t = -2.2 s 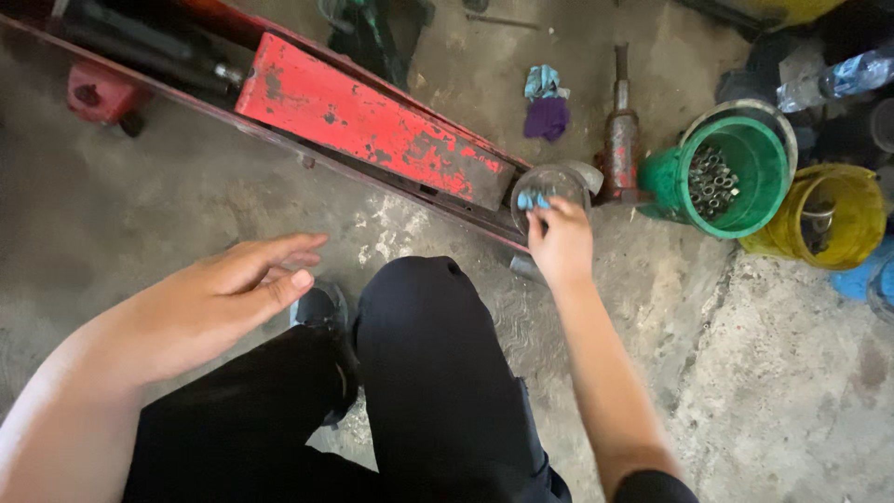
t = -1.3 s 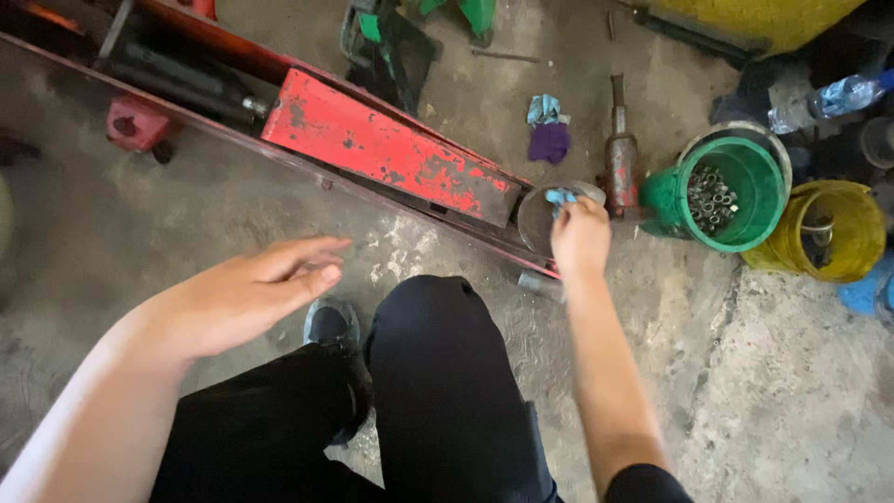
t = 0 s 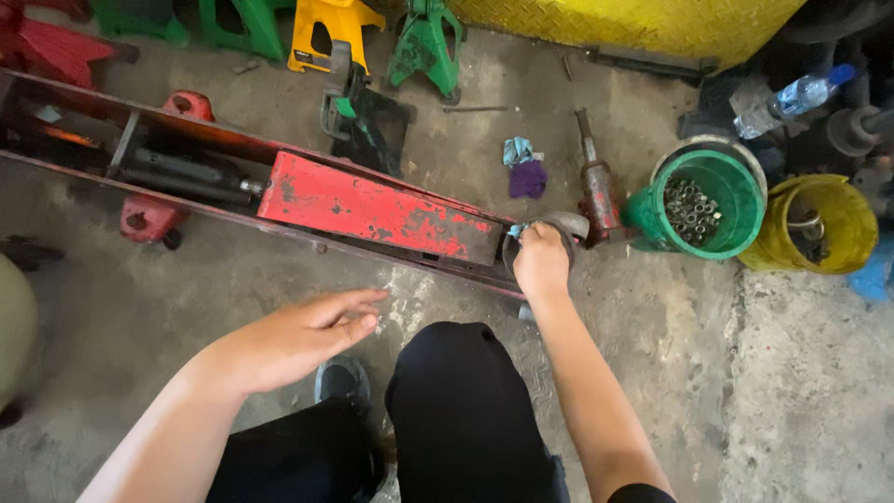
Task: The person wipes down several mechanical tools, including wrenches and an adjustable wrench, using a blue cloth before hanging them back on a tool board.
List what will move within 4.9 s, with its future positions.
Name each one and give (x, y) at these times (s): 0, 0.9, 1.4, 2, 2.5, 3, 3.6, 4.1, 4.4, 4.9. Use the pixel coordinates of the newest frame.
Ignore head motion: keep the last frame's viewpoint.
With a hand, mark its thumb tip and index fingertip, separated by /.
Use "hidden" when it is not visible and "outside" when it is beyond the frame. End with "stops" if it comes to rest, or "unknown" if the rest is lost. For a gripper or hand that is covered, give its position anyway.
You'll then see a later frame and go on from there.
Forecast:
dirty blue cloth: (517, 232) (540, 268) (506, 267) (496, 245) (505, 283) (504, 305) (514, 302) (565, 320) (600, 333) outside
left hand: (376, 322)/(385, 295) (366, 313)/(374, 289) (362, 309)/(370, 288) (365, 316)/(376, 291) (381, 328)/(396, 297) (468, 289)/(457, 254) (556, 278)/(568, 262) (554, 285)/(572, 262) (563, 309)/(596, 266) outside
right hand: (530, 244)/(528, 239) (557, 278)/(550, 275) (521, 277)/(521, 274) (505, 261)/(505, 260) (512, 296)/(513, 292) (518, 318)/(520, 312) (528, 320)/(530, 309) (538, 311)/(542, 296) (616, 346)/(620, 343) outside

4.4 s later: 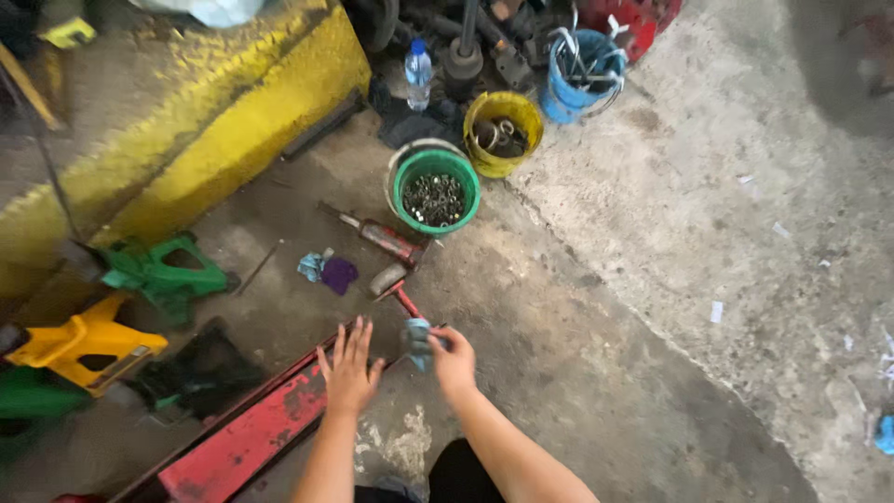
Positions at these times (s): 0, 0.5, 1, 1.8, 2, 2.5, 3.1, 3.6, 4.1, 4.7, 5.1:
dirty blue cloth: (418, 341) (542, 428) outside hidden hidden outside outside outside outside outside outside
left hand: (383, 360)/(367, 324) outside/(344, 434) unknown
right hand: (431, 337)/(433, 332) (574, 421)/(563, 406) outside unknown

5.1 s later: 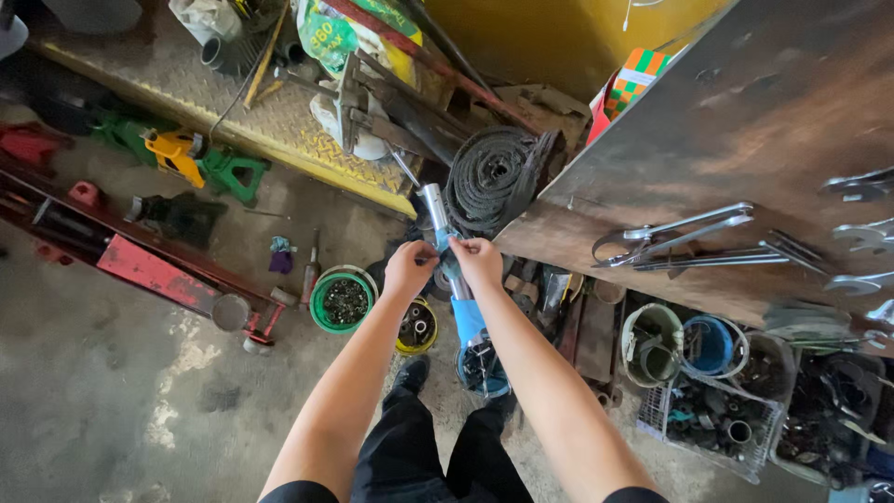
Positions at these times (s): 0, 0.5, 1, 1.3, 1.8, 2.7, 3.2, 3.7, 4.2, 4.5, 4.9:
dirty blue cloth: (444, 251) (440, 255) (443, 258) (445, 256) (456, 265) stops
clean blue cloth: (446, 238) (448, 241) (473, 272) (526, 325) (512, 385) (577, 483) (708, 502) (671, 469) (634, 457) (647, 465) (704, 472)
left hand: (436, 262)/(432, 254) (439, 269)/(431, 262) (429, 245)/(425, 245) (423, 240)/(416, 235) (444, 301)/(442, 297) (605, 456)/(604, 455) outside/(730, 476) (706, 480)/(681, 423) (643, 431)/(642, 385) (679, 462)/(665, 433) (716, 502)/(720, 476)
right hand: (453, 241)/(462, 246) (451, 241)/(455, 251) (506, 268)/(505, 267) (555, 328)/(544, 317) (539, 390)/(525, 379) outside outside outside/(709, 490) outside/(679, 466) outside/(698, 469) outside/(786, 488)

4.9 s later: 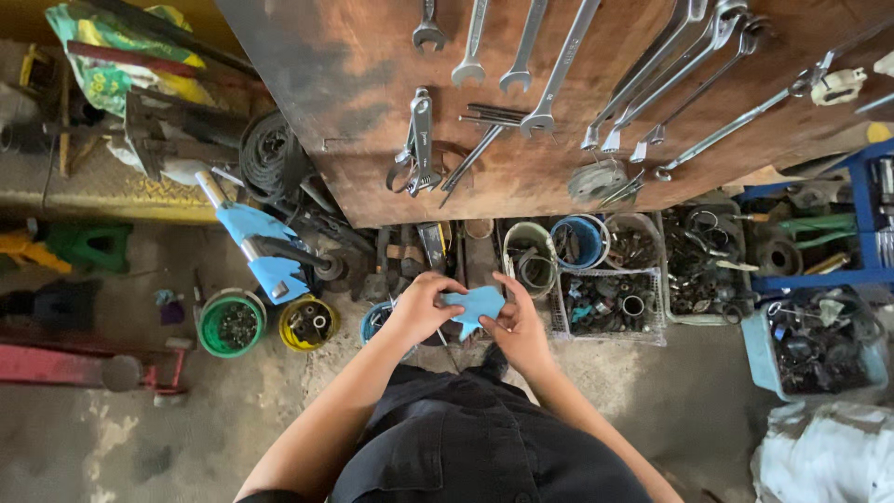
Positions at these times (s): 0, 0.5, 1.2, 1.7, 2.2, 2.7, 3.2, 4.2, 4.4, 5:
clean blue cloth: (476, 306) (514, 298) (505, 288) (515, 301) (512, 320) (513, 321) (509, 327) (438, 181) (433, 165) (434, 150)
left hand: (457, 315)/(458, 294) (500, 296)/(494, 285) (501, 274)/(495, 262) (510, 330)/(515, 315) (451, 268)/(450, 265) (413, 154)/(402, 143) (417, 136)/(409, 131) stops
right hand: (482, 320)/(495, 280) (518, 303)/(521, 290) (500, 297)/(488, 294) (547, 286)/(512, 287) (520, 313)/(505, 300) (524, 310)/(504, 300) (522, 314)/(503, 305) (444, 174)/(441, 168) (437, 159)/(437, 154) (430, 141)/(433, 134)

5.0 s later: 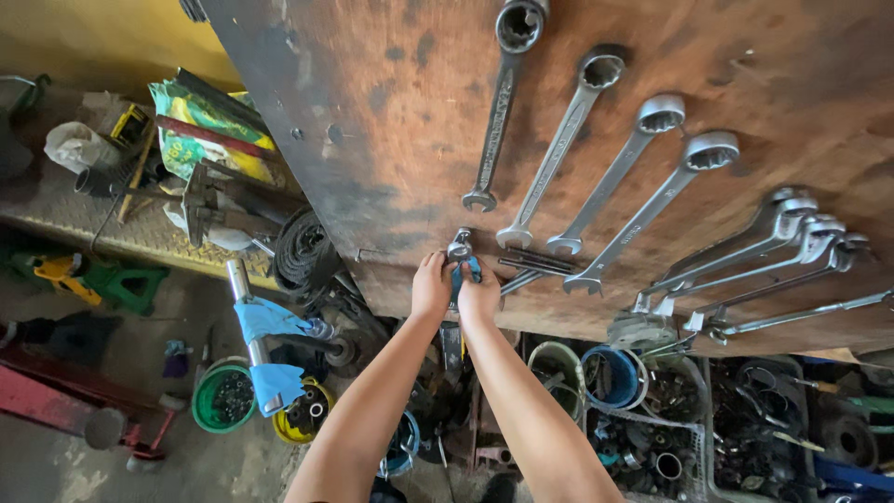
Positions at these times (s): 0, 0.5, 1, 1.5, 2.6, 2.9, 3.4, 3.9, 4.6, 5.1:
clean blue cloth: (467, 272) (465, 331) (505, 470) (464, 495) (433, 475) (440, 470) (434, 450) (410, 460) (433, 480) (405, 495)
large silver adjustable wrench: (457, 268) (456, 330) (431, 471) outside outside outside outside outside outside outside
left hand: (452, 264)/(447, 258) (448, 319)/(442, 315) (427, 437)/(420, 432) (419, 488)/(417, 479) (379, 483)/(381, 466) (384, 482)/(387, 459) (322, 497)/(334, 493) (263, 485)/outside outside outside
right hand: (464, 264)/(469, 255) (466, 320)/(468, 312) (520, 471)/(502, 458) (447, 502)/(450, 458) (438, 494)/(428, 473) (442, 485)/(435, 472) (446, 478)/(443, 458) (433, 499)/(422, 473) outside/(440, 494) outside/(409, 501)

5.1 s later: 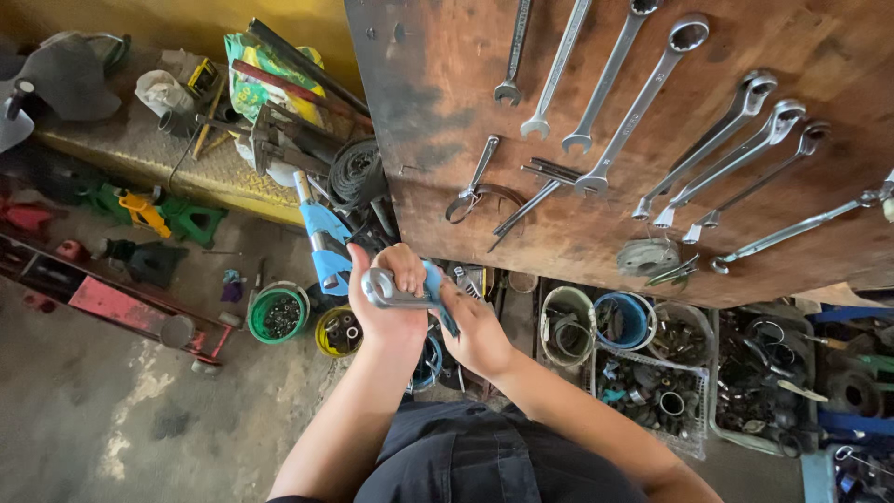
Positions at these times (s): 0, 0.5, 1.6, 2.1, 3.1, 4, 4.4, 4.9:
clean blue cloth: (434, 286) (445, 286) (527, 251) (432, 304) (436, 251) (438, 253) (417, 297) (432, 227)
large silver adjustable wrench: (415, 295) (466, 276) (452, 271) (459, 257) (444, 269) (449, 274) (448, 255) (440, 279)
left hand: (348, 243)/(395, 288) (414, 269)/(439, 245) (439, 322)/(441, 327) (441, 328)/(445, 332) (438, 329)/(441, 334) (441, 335)/(441, 337) (436, 331)/(442, 332) (434, 338)/(437, 341)
right hand: (434, 310)/(437, 288) (464, 296)/(463, 282) (537, 258)/(536, 243) (459, 313)/(431, 305) (462, 274)/(441, 247) (465, 264)/(443, 250) (439, 298)/(423, 278) (458, 245)/(431, 231)

